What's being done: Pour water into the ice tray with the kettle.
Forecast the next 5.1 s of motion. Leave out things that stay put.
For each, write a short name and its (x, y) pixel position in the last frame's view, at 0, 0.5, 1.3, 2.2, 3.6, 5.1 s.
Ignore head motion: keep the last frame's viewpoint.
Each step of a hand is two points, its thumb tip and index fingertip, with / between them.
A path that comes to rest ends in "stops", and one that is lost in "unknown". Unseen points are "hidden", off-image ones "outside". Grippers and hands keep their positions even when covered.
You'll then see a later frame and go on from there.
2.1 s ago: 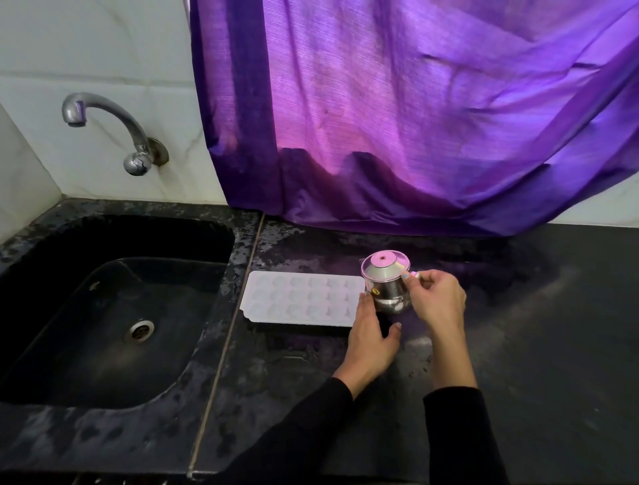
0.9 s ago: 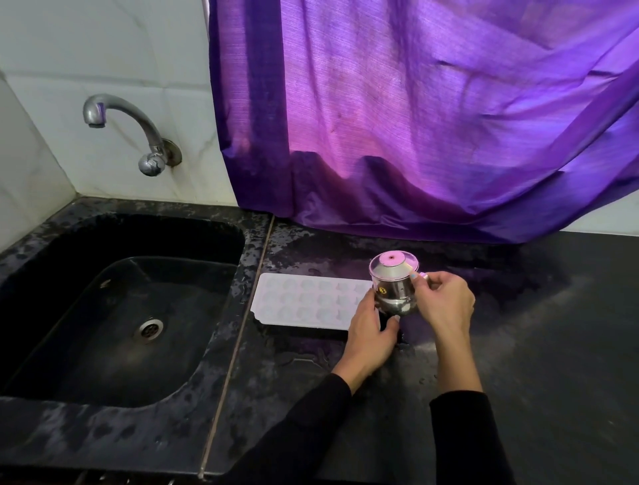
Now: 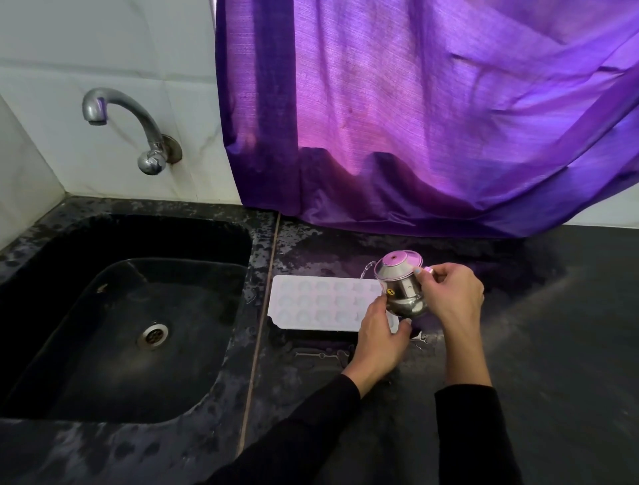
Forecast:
small steel kettle with lid: (402, 283) (398, 278) (382, 279) (371, 273) (364, 273) (345, 273)
left hand: (406, 318)/(400, 292) (398, 314)/(386, 281) (385, 313)/(374, 285) (380, 313)/(361, 276) (375, 312)/(354, 280) (363, 309)/(338, 280)
right hand: (419, 264)/(423, 271) (418, 265)/(421, 273) (397, 261)/(403, 268) (387, 255)/(390, 266) (381, 258)/(382, 267) (359, 256)/(361, 266)

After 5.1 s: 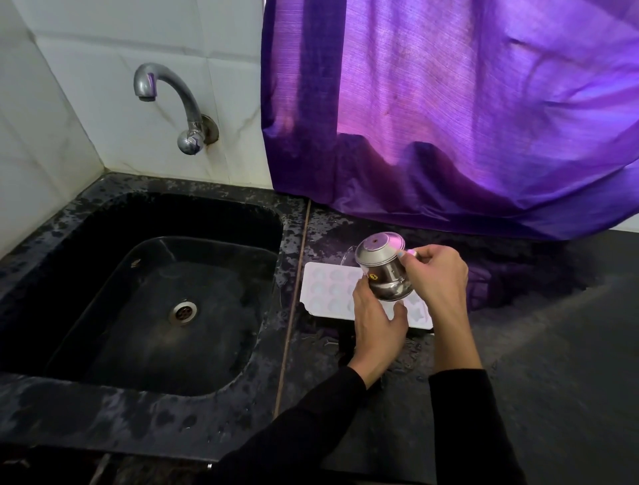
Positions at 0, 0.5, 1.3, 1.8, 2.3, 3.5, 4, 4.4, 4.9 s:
small steel kettle with lid: (384, 265) (369, 260) (365, 261) (408, 269) (468, 299) (474, 300) (460, 296) (454, 297) (454, 297)
left hand: (400, 302)/(375, 271) (392, 298)/(361, 268) (388, 299)/(357, 271) (421, 309)/(386, 272) (477, 345)/(452, 302) (481, 345)/(452, 302) (474, 344)/(441, 301) (469, 342)/(442, 300) (472, 343)/(448, 302)
right hand: (401, 248)/(403, 259) (384, 243)/(387, 252) (381, 243)/(383, 253) (430, 258)/(431, 269) (495, 282)/(497, 294) (500, 287)/(504, 298) (486, 280)/(487, 289) (478, 279)/(478, 283) (478, 278)/(478, 280)

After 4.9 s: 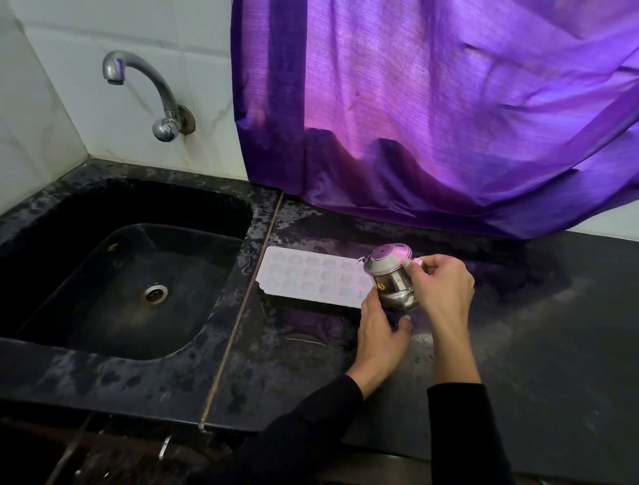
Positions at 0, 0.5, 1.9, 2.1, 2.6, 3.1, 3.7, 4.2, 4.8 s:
small steel kettle with lid: (392, 276) (393, 278) (371, 274) (370, 274) (372, 267) (355, 264) (350, 266) (351, 265) (340, 253)
left hand: (407, 319)/(389, 282) (404, 319)/(386, 281) (386, 314)/(361, 279) (384, 314)/(359, 279) (379, 311)/(358, 273) (373, 313)/(348, 272) (367, 312)/(348, 275) (367, 310)/(345, 273) (358, 300)/(326, 263)
right hand: (411, 257)/(414, 260) (413, 259)/(414, 263) (385, 251)/(389, 255) (385, 251)/(389, 256) (390, 249)/(393, 255) (370, 246)/(373, 253) (362, 245)/(365, 250) (364, 244)/(366, 251) (353, 233)/(356, 239)

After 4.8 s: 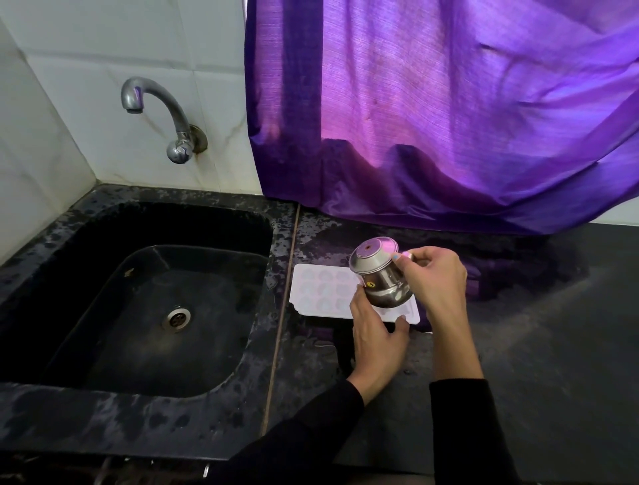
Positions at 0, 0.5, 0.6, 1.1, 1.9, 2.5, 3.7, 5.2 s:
small steel kettle with lid: (380, 271) (371, 273) (371, 274) (370, 275) (352, 273) (346, 274) (445, 307) (444, 300)
left hand: (403, 318)/(363, 280) (398, 319)/(365, 284) (398, 319)/(367, 284) (396, 319)/(361, 284) (386, 315)/(343, 282) (385, 313)/(341, 283) (469, 358)/(434, 313) (478, 352)/(429, 307)
right hand: (396, 251)/(398, 256) (383, 252)/(386, 260) (382, 253)/(386, 260) (384, 254)/(386, 260) (364, 251)/(366, 257) (355, 252)/(359, 257) (467, 286)/(467, 292) (464, 279)/(466, 286)

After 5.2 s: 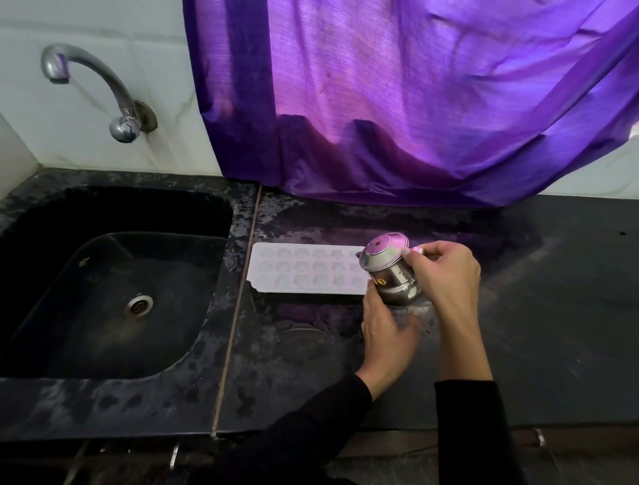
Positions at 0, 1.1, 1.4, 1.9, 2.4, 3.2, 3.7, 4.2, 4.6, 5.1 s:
small steel kettle with lid: (390, 268) (387, 266) (378, 264) (363, 265) (366, 267) (346, 263) (345, 266) (347, 267) (343, 265) (329, 265)
left hand: (421, 314)/(380, 277) (416, 316)/(373, 276) (404, 314)/(361, 275) (396, 309)/(361, 274) (397, 310)/(361, 274) (380, 307)/(340, 275) (380, 308)/(339, 278) (379, 310)/(338, 278) (373, 307)/(334, 274) (363, 306)/(322, 275)
right hand: (406, 246)/(409, 253) (406, 246)/(408, 250) (393, 241)/(397, 246) (376, 242)/(377, 246) (378, 243)/(380, 248) (357, 240)/(360, 243) (354, 241)/(357, 245) (357, 244)/(361, 250) (354, 240)/(359, 248) (337, 239)/(341, 245)

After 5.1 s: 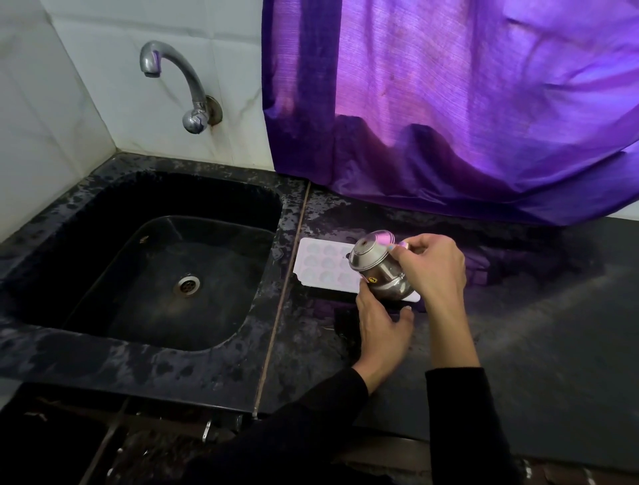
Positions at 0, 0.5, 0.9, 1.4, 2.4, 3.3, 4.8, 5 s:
small steel kettle with lid: (379, 266) (374, 265) (374, 265) (375, 264) (351, 261) (351, 262) (355, 229) (356, 213)
left hand: (410, 312)/(369, 276) (407, 311)/(365, 274) (404, 310)/(365, 275) (405, 310)/(363, 271) (385, 304)/(348, 270) (385, 307)/(347, 271) (330, 234)/(328, 214) (332, 215)/(328, 197)
right hand: (392, 242)/(396, 248) (384, 240)/(388, 243) (385, 241)/(388, 243) (391, 240)/(393, 245) (361, 236)/(364, 240) (363, 238)/(366, 240) (379, 229)/(377, 228) (380, 212)/(377, 211)

